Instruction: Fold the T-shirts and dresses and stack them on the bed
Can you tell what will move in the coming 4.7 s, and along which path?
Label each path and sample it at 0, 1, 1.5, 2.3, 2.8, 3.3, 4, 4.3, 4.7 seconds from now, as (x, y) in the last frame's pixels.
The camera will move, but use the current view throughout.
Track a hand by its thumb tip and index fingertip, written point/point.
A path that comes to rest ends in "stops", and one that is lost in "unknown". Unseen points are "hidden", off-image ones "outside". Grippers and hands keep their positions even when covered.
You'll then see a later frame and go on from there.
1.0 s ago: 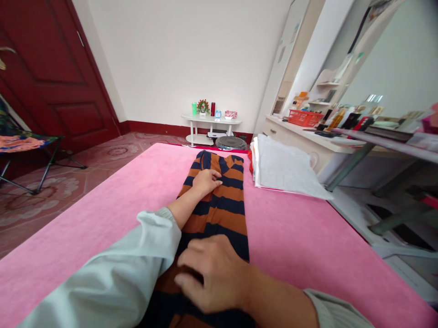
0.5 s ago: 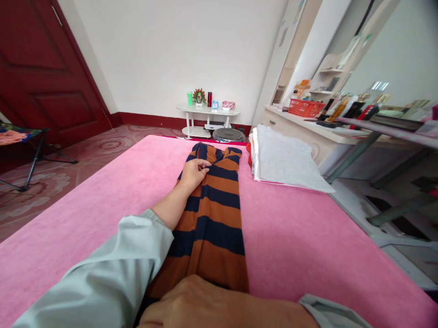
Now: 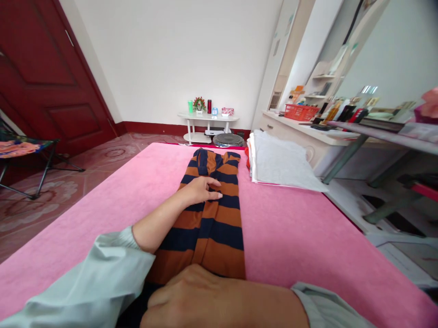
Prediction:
orange and navy striped T-shirt: (209, 221) (190, 259) (193, 265) (210, 190) (215, 197) (218, 193) (218, 193) (218, 193) (206, 200)
left hand: (222, 197)/(220, 188) outside outside (181, 153)/(179, 149) (212, 184)/(214, 176) (227, 200)/(225, 182) (222, 195)/(218, 180) (217, 199)/(213, 182) (175, 246)/(183, 234)
right hand: outside outside outside (241, 161)/(239, 161) (237, 179)/(233, 171) (231, 169)/(227, 161) (236, 183)/(228, 175) (235, 214)/(235, 209) (244, 234)/(241, 233)

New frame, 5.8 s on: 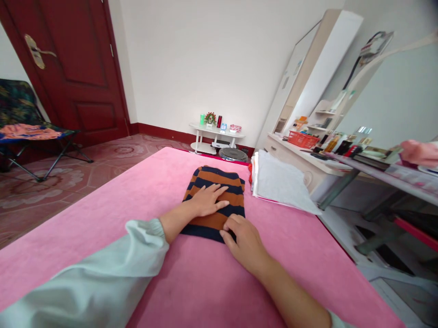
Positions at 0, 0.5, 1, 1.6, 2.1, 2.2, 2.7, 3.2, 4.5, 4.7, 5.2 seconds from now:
orange and navy striped T-shirt: (219, 199) (219, 199) (218, 203) (218, 204) (219, 205) (219, 205) (219, 205) (220, 206) (213, 192) (213, 191) (179, 178)
left hand: (227, 202)/(228, 188) (207, 184)/(203, 177) stops
right hand: (224, 231)/(224, 235) (237, 202)/(233, 200) (229, 181)/(232, 182) (229, 184)/(230, 186) (238, 179)/(238, 182) (231, 182)/(232, 183) (229, 184)/(229, 185) (245, 181)/(246, 182) (185, 181)/(195, 180) (189, 185)/(193, 182) (201, 148)/(197, 148)

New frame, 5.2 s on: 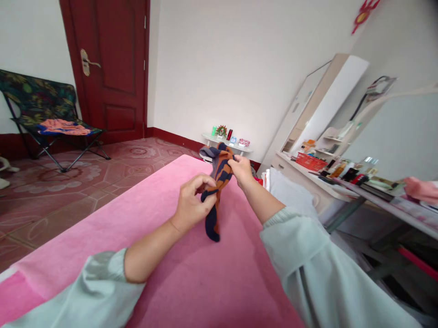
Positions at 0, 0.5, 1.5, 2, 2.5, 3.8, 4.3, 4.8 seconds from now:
orange and navy striped T-shirt: (218, 187) (246, 238) (237, 243) (234, 244) (241, 244) (241, 238) (247, 243) (248, 243)
left hand: (213, 195)/(216, 190) (273, 286)/(265, 286) (225, 200)/(227, 197) (224, 191)/(225, 191) (243, 215)/(244, 207) (220, 222)/(214, 217) (215, 245)/(206, 242) (206, 239)/(205, 243)
right hand: (229, 163)/(225, 162) (277, 223)/(277, 223) (256, 218)/(252, 213) (258, 217)/(255, 212) (261, 214)/(258, 208) (265, 233)/(266, 223) (271, 269)/(271, 265) (274, 283)/(267, 281)

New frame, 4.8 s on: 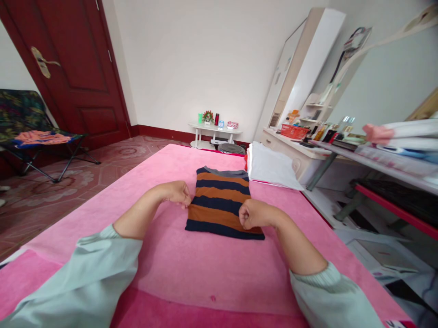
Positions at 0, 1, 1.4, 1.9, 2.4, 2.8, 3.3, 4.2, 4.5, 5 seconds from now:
orange and navy striped T-shirt: (222, 200) (223, 202) (226, 202) (223, 201) (223, 201) (223, 201) (223, 201) (225, 196) (231, 204) (234, 204)
left hand: (188, 205)/(188, 208) (198, 192)/(197, 188) (219, 204)/(221, 193) (224, 239)/(230, 203) (210, 190)/(209, 183) (217, 181)/(217, 177) (201, 209)/(195, 201) (200, 220)/(192, 219) (212, 213)/(207, 213) (218, 216)/(219, 212)
right hand: (249, 228)/(244, 228) (248, 215)/(251, 213) (247, 224)/(248, 221) (239, 206)/(237, 207) (243, 201)/(242, 202) (234, 203)/(232, 200) (235, 204)/(232, 202) unknown

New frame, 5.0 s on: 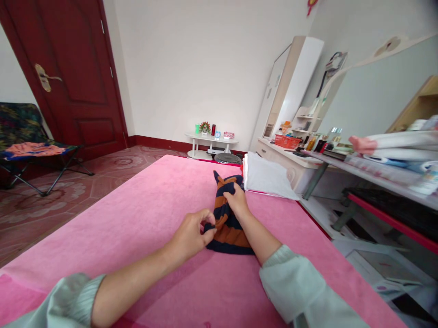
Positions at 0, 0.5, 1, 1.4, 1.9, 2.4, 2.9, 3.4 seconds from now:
orange and navy striped T-shirt: (229, 217) (218, 215) (219, 214) (219, 215) (258, 218) (273, 146) (262, 175) (262, 175)
left hand: (212, 230)/(213, 226) (198, 220)/(193, 208) (201, 224)/(201, 207) (196, 229)/(205, 223) (228, 195)/(231, 188) (259, 144)/(257, 144) (244, 213)/(247, 204) (245, 215)/(244, 204)
right hand: (223, 193)/(222, 185) (238, 200)/(241, 198) (242, 215)/(248, 214) (243, 223)/(239, 207) (296, 186)/(284, 177) (298, 147)/(297, 141) (292, 204)/(289, 203) (287, 209)/(283, 208)

